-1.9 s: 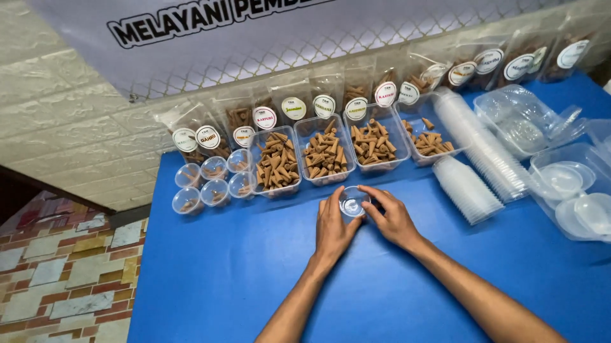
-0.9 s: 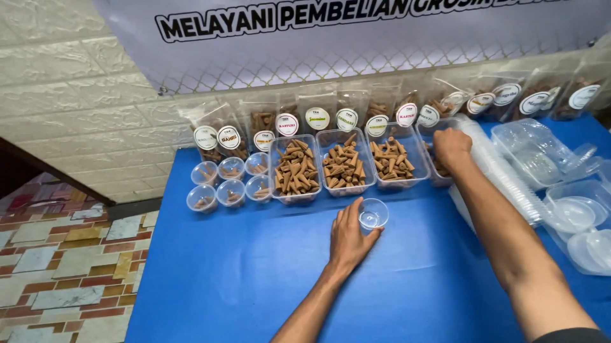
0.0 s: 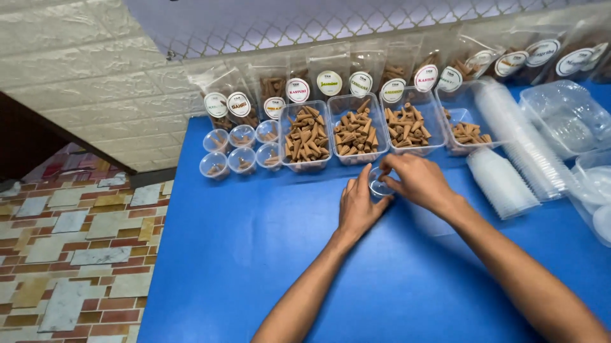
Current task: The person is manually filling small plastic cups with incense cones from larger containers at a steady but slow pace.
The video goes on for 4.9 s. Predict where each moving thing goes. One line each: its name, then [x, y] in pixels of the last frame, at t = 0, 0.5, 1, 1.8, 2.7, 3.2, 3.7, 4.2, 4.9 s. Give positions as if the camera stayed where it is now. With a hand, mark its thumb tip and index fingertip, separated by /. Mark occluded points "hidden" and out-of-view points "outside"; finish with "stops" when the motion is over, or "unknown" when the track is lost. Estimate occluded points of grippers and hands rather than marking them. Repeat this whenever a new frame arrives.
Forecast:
right hand: [387, 180]/[387, 170] [377, 184]/[381, 176] [403, 148]/[403, 143] [467, 117]/[467, 116] [389, 177]/[386, 170] [385, 176]/[384, 170] [383, 176]/[384, 171] [457, 117]/[460, 113] [456, 124]/[462, 118]

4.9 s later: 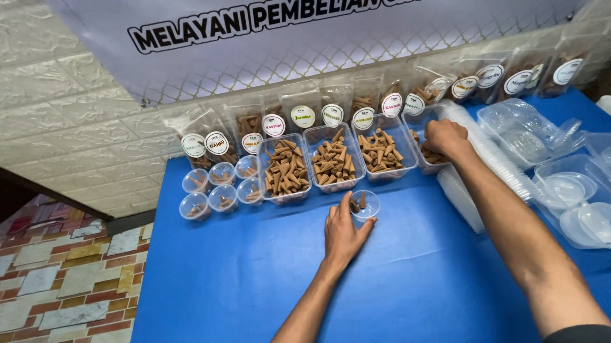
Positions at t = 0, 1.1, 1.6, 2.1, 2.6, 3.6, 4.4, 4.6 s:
right hand: [423, 145]/[428, 139] [366, 200]/[372, 202] [371, 195]/[373, 198] [414, 119]/[416, 119] [409, 134]/[416, 129] [373, 209]/[375, 203] [370, 211]/[375, 206] [374, 196]/[375, 196]

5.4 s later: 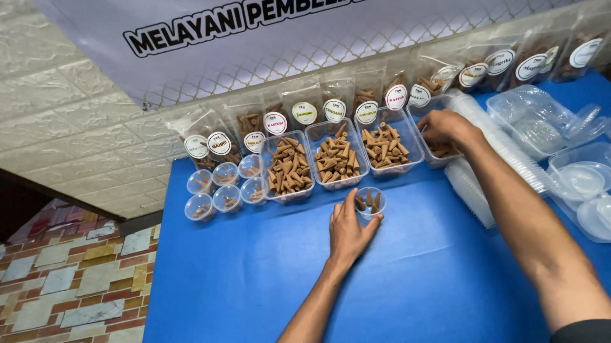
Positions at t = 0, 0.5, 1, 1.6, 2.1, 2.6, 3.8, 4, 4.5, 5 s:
small clear plastic cup: [369, 202] [370, 203] [370, 202] [363, 208] [361, 206] [366, 201] [472, 257] [547, 267] [570, 243] [571, 244]
brown incense cone: hidden hidden [400, 127] hidden hidden [367, 206] hidden hidden hidden hidden
left hand: [380, 219]/[356, 190] [380, 220]/[356, 190] [379, 219]/[355, 190] [378, 220]/[355, 191] [375, 219]/[354, 190] [377, 219]/[355, 189] [466, 278]/[459, 239] [535, 287]/[534, 247] [557, 261]/[554, 223] [562, 263]/[555, 224]
right hand: [418, 138]/[416, 135] [420, 140]/[417, 136] [407, 136]/[392, 120] [367, 203]/[372, 206] [367, 211]/[367, 209] [372, 204]/[367, 175] [469, 279]/[480, 236] [537, 290]/[556, 247] [560, 268]/[586, 229] outside

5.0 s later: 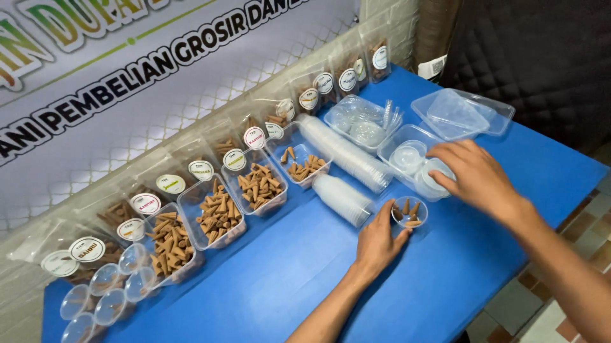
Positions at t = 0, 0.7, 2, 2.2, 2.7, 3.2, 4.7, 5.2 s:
small clear plastic cup: [409, 213] [412, 213] [240, 256] stops
round clear plastic lid: [435, 177] [432, 169] [249, 237] [252, 248] [258, 277] [250, 266] [255, 276] [263, 279]
left hand: [410, 231]/[394, 201] [411, 232]/[397, 202] [248, 277]/[219, 253] [232, 279]/[211, 263] [239, 276]/[247, 281] [230, 273]/[242, 271] [233, 272]/[244, 289] [237, 274]/[247, 290]
right hand: [429, 176]/[428, 155] [412, 172]/[412, 151] [252, 252]/[251, 224] [253, 271]/[250, 238] [258, 261]/[258, 268] [257, 261]/[253, 263] [254, 260]/[256, 271] [258, 257]/[259, 270]

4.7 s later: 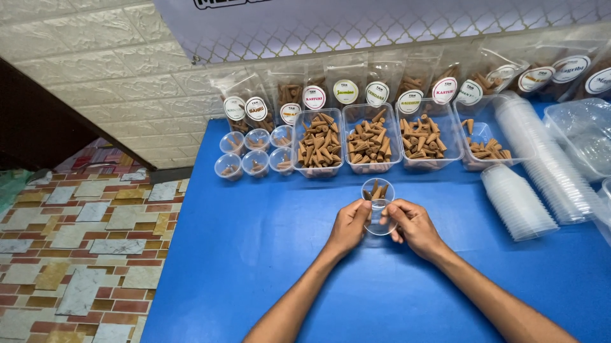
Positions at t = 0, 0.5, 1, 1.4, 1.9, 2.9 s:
round clear plastic lid: [380, 217] [386, 224] [382, 215] [385, 221] [383, 213] [415, 179]
left hand: [369, 201]/[370, 222] [373, 205]/[372, 224] [369, 201]/[372, 219] [371, 204]/[371, 223] [369, 202]/[370, 222] [387, 213]/[363, 177]
right hand: [389, 203]/[383, 214] [392, 203]/[385, 214] [392, 202]/[384, 208] [393, 202]/[382, 212] [391, 202]/[382, 207] [422, 183]/[425, 175]

